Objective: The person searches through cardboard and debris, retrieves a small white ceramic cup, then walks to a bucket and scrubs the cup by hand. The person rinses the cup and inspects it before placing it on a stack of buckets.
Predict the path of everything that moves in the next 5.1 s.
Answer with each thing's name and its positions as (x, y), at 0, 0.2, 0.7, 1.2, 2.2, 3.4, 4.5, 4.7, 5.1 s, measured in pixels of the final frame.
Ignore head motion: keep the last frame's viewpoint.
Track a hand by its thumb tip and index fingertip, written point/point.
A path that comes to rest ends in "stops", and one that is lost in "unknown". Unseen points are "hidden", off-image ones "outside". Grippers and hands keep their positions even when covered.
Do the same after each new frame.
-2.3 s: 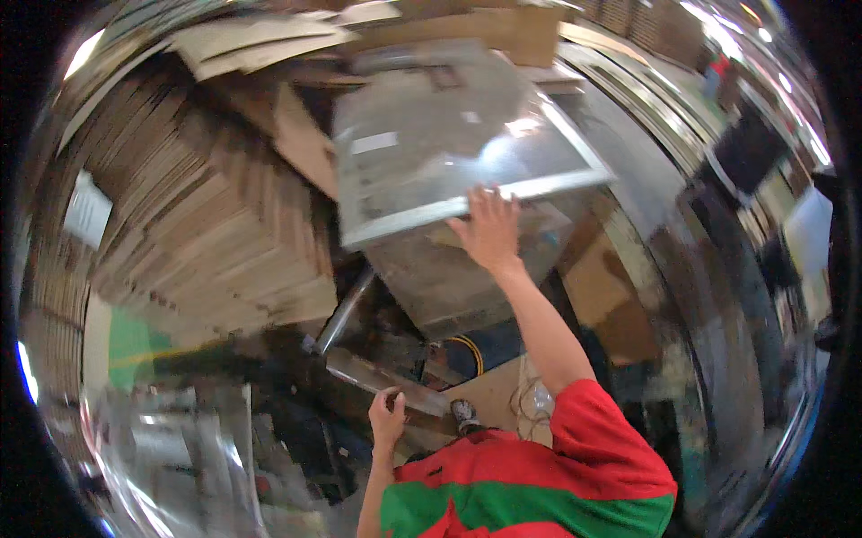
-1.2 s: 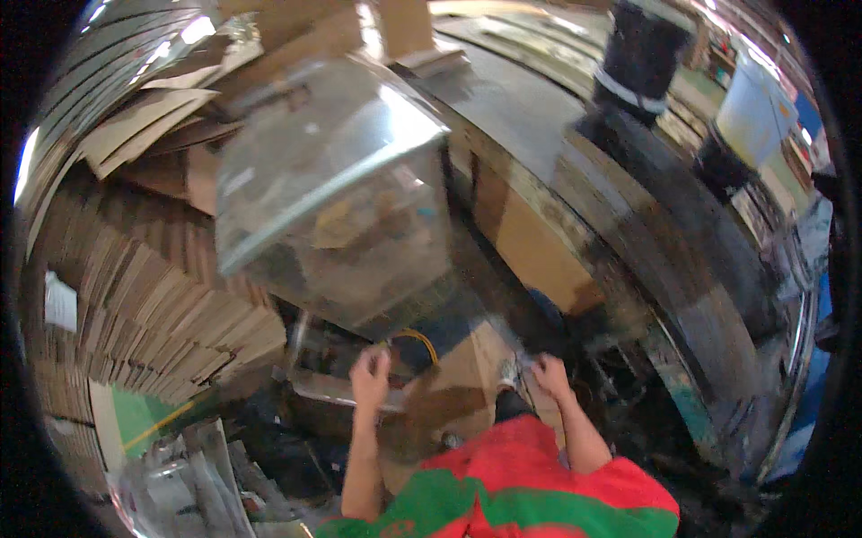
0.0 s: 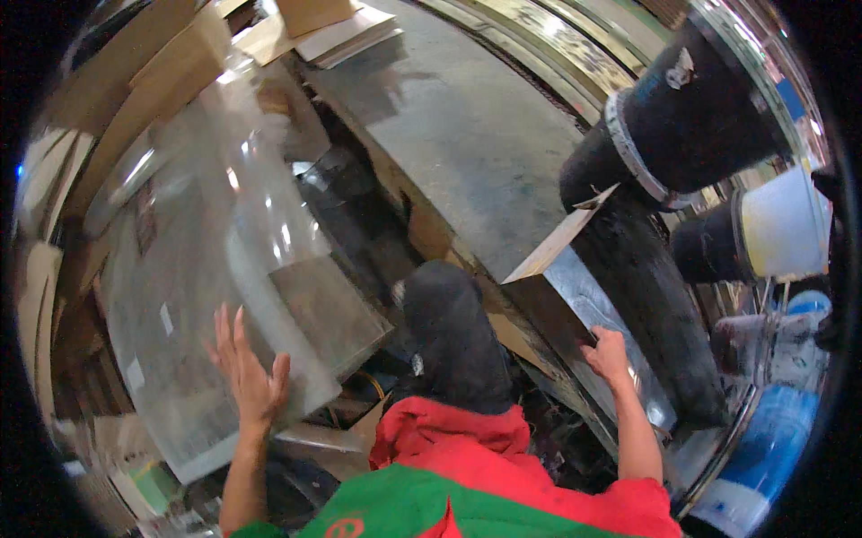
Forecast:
small cardboard box of white paper strips: hidden hidden hidden (151, 13) (151, 13) (151, 13) (116, 15) (124, 45) (133, 43)
large worn printed cardboard box: hidden hidden hidden (102, 59) (102, 59) (87, 69) hidden hidden hidden
left hand: (281, 353)/(235, 317) (272, 352)/(238, 318) (374, 256)/(351, 233) (327, 117)/(301, 160) (199, 4)/(206, 23) (140, 29)/(137, 52) unknown
right hand: (581, 348)/(591, 339) (570, 352)/(573, 344) (551, 389)/(551, 381) (571, 272)/(563, 293) outside outside outside (167, 7)/(174, 14) (154, 34)/(161, 43)

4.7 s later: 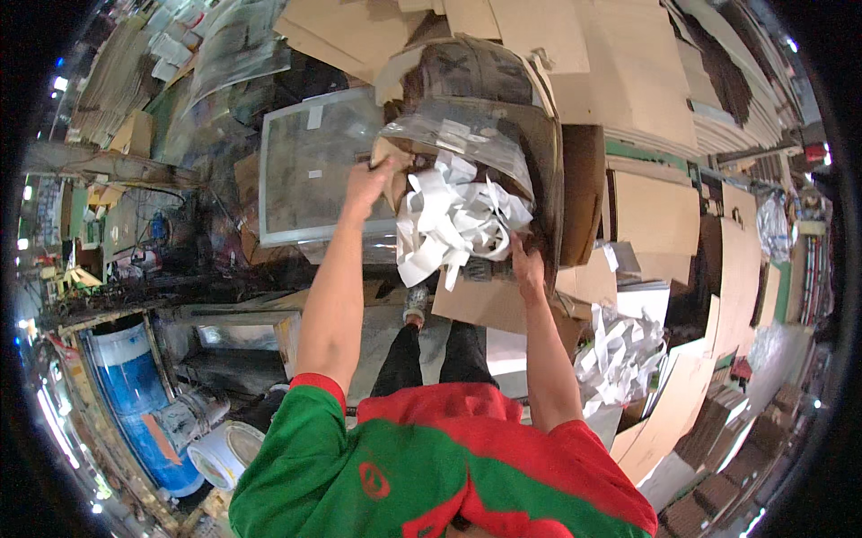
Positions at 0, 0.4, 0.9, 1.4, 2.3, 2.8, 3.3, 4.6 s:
small cardboard box of white paper strips: (455, 202) (479, 202) (539, 301) (513, 257) (470, 215) (454, 225) (458, 216) (476, 315)
large worn printed cardboard box: (471, 121) (471, 121) (471, 121) (471, 121) (477, 134) (473, 157) (477, 143) (421, 249)
left hand: (398, 162)/(388, 171) (429, 195)/(424, 190) (499, 287)/(488, 278) (430, 262)/(440, 253) (393, 191)/(402, 194) (395, 221)/(397, 207) (402, 227)/(403, 221) (390, 369)/(391, 364)
right hand: (510, 243)/(526, 240) (515, 214)/(527, 212) (568, 324)/(583, 305) (575, 288)/(584, 273) (545, 240)/(555, 239) (537, 257)/(539, 254) (543, 238)/(547, 235) (567, 322)/(574, 309)

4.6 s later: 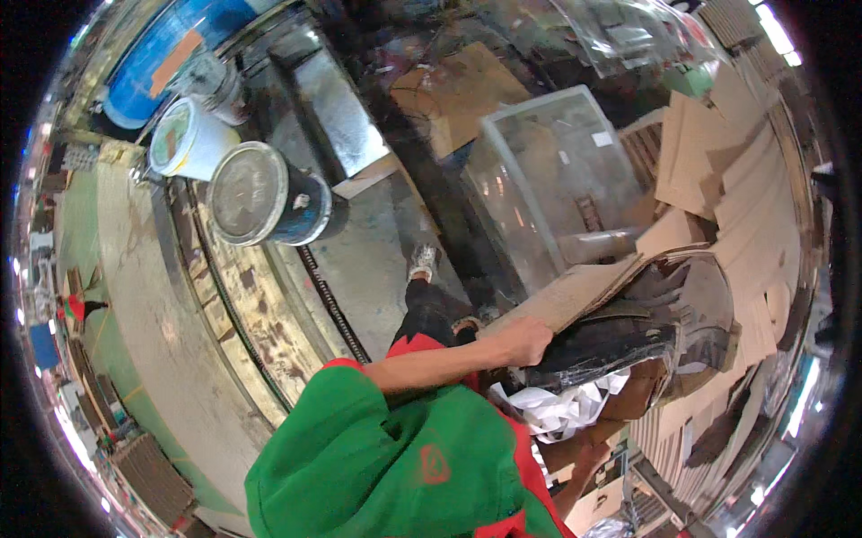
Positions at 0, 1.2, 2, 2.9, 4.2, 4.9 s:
small cardboard box of white paper strips: (586, 383) (517, 185) (475, 167) (472, 109) (561, 109) (561, 109)
large worn printed cardboard box: (626, 330) (552, 122) (495, 113) (492, 80) (551, 100) (551, 100)
open cardboard box of wood scraps: (613, 361) (613, 361) (613, 361) (613, 361) (613, 361) (570, 329)
left hand: (537, 354)/(534, 350) (433, 156)/(427, 155) (403, 157)/(397, 156) (379, 107)/(381, 102) (481, 33)/(469, 37) (471, 278)/(458, 272)
right hand: (584, 434)/(588, 432) (547, 256)/(553, 265) (537, 220)/(542, 227) (518, 168)/(524, 177) (513, 329)/(497, 329) (556, 369)/(547, 366)

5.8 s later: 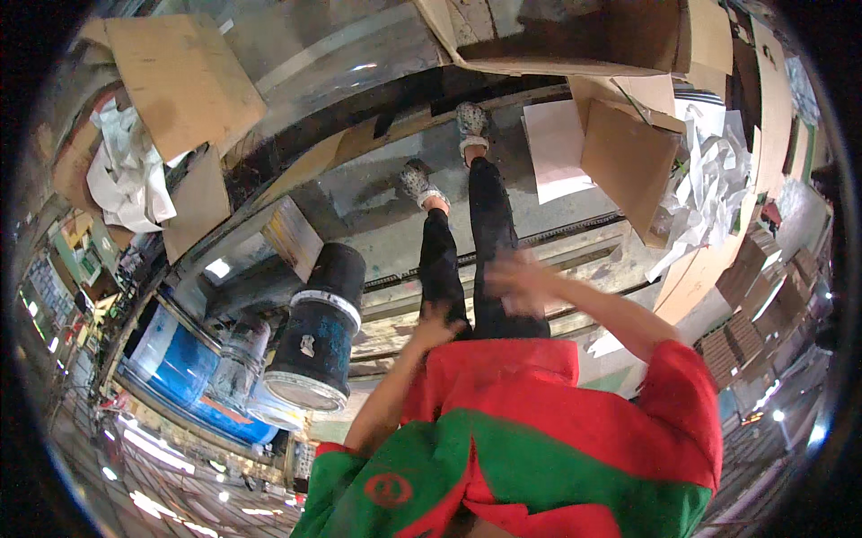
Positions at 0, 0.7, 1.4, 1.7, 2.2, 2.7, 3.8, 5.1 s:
open cardboard box of wood scraps: (566, 30) (566, 30) (535, 5) (530, 7) outside outside outside hidden
left hand: (460, 323)/(452, 309) (418, 193)/(409, 184) (410, 99)/(399, 107) (408, 118)/(397, 127) (406, 129)/(395, 142) (418, 134)/(410, 148) (420, 133)/(412, 141) (368, 123)/(378, 127)
right hand: (503, 314)/(483, 286) (618, 85)/(588, 88) (573, 137)/(573, 134) (527, 172)/(522, 186) outside unknown

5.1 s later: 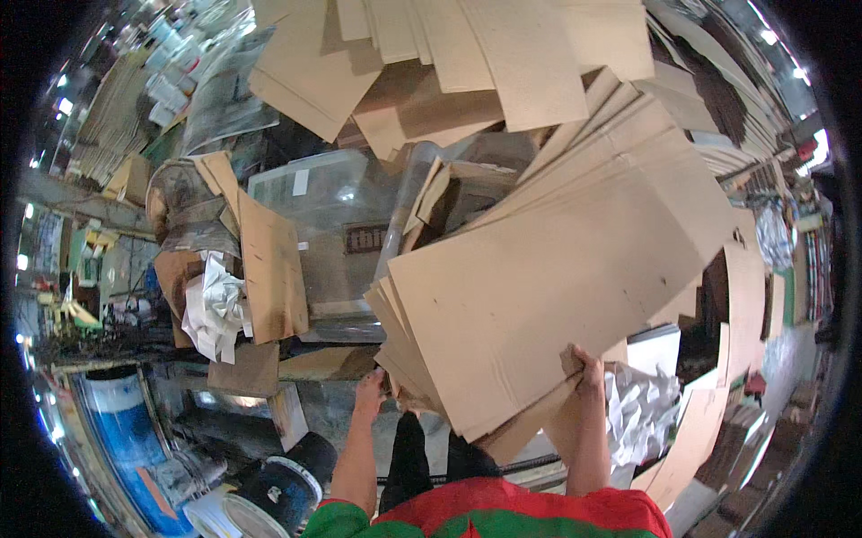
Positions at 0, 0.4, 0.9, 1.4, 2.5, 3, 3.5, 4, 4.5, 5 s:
thick stack of flat cardboard sheets: (552, 282) (562, 329) (580, 323) (627, 382) hidden hidden hidden hidden hidden hidden
left hand: (377, 371)/(382, 373) (382, 285)/(365, 266) (426, 321)/(414, 325) (404, 324)/(405, 310) (376, 248)/(369, 186) (307, 308)/(275, 236) (389, 414)/(380, 397) (386, 415)/(376, 402) (391, 415)/(384, 409) (377, 385)/(373, 383)
right hand: (579, 348)/(578, 341) (573, 384)/(574, 373) (580, 397)/(570, 395) (567, 399)/(552, 406) (543, 364)/(539, 354) outside (440, 248)/(444, 237) (476, 313)/(480, 310) (482, 364)/(487, 361) (479, 395)/(482, 393)

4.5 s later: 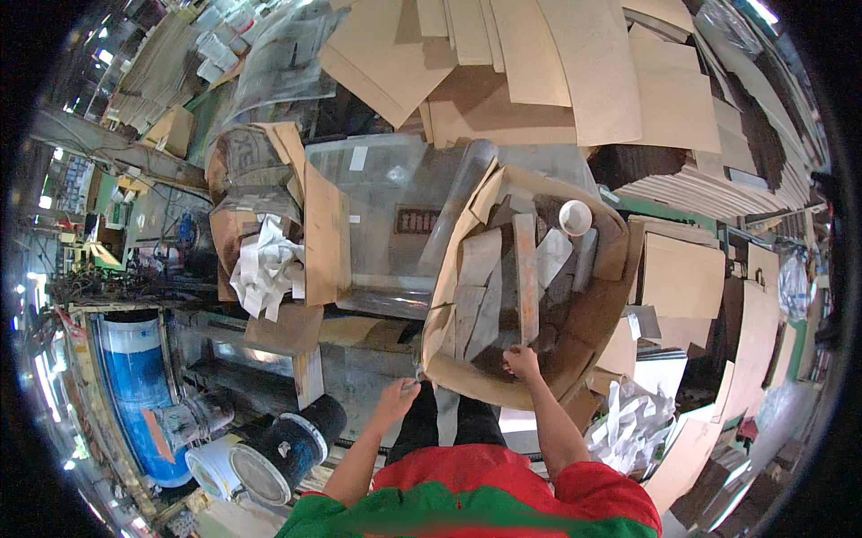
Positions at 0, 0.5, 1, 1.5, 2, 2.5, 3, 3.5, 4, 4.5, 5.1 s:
thin bunch of flat cardboard sheets: (496, 114) (496, 114) (496, 114) (496, 114) (490, 115) (495, 103) (525, 224) (557, 286) (625, 384) (640, 386) hidden
left hand: (418, 387)/(411, 381) (409, 357)/(404, 355) (423, 267)/(391, 236) (422, 269)/(393, 238) (423, 271)/(394, 242) (423, 271)/(393, 240) (400, 257)/(422, 254) (441, 351)/(441, 343) (467, 402)/(467, 373) (556, 433)/(547, 416) (352, 61)/(362, 39)
right hand: (505, 353)/(509, 351) (497, 381)/(499, 380) (452, 269)/(456, 266) (431, 165)/(438, 152) (440, 143)/(441, 134) (455, 124)/(437, 110) (501, 334)/(480, 306) (506, 418)/(511, 404) (509, 476)/(508, 461) (492, 449)/(483, 436) (656, 160)/(643, 145)

